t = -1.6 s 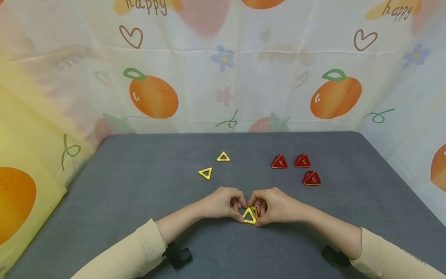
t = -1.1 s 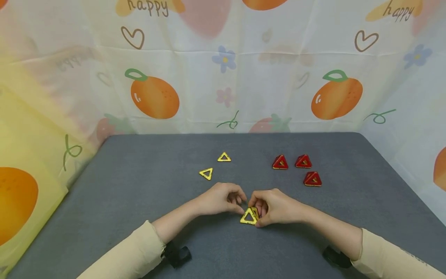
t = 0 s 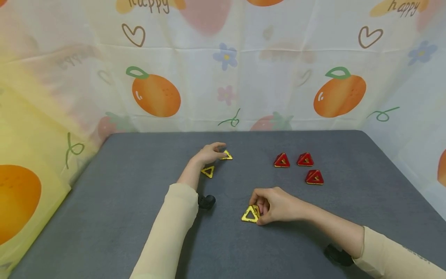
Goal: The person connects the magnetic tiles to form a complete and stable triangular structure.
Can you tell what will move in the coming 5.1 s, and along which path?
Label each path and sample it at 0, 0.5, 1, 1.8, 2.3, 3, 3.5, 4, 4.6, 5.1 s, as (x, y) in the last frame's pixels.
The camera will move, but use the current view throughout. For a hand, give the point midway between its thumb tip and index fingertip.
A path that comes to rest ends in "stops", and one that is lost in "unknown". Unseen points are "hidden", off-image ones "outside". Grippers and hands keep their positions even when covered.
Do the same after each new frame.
yellow and red triangular magnetic tile: (226, 156) (227, 155) (227, 156) (234, 157) (236, 187) (242, 206) (244, 208) (246, 209) stops
left hand: (222, 149) (223, 151) (223, 153) (232, 156) (234, 184) (240, 206) (242, 209) (245, 211) stops

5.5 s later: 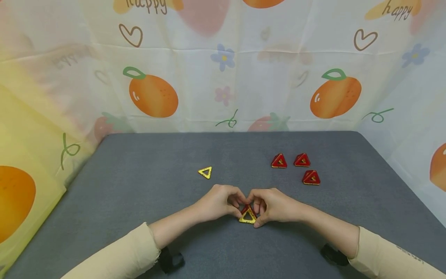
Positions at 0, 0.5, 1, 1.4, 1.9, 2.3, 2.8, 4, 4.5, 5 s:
yellow and red triangular magnetic tile: (206, 172) (206, 172) (206, 172) (206, 172) (206, 172) (206, 172) (204, 173) (235, 197) (247, 212) (246, 214)
left hand: (240, 208) (217, 172) (202, 163) (204, 171) (206, 170) (206, 170) (204, 172) (233, 199) (243, 212) (244, 214)

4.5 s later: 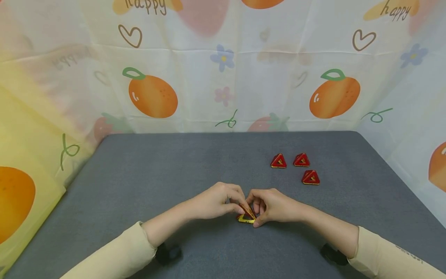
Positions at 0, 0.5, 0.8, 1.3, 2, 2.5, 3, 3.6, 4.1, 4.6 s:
red and yellow magnetic tile assembly: (247, 217) (247, 216) (248, 216) (248, 215) (247, 214) (247, 214) (251, 211) (274, 174) (286, 172) (286, 176)
yellow and red triangular magnetic tile: (247, 212) (246, 214) (246, 215) (247, 216) (247, 215) (247, 215) (251, 212) (274, 176) (286, 174) (286, 177)
left hand: (243, 212) (243, 214) (245, 214) (242, 212) (240, 216) (239, 217) (244, 213) (268, 175) (278, 172) (278, 176)
right hand: (245, 216) (247, 217) (248, 217) (245, 215) (247, 217) (247, 218) (251, 213) (273, 177) (284, 174) (284, 176)

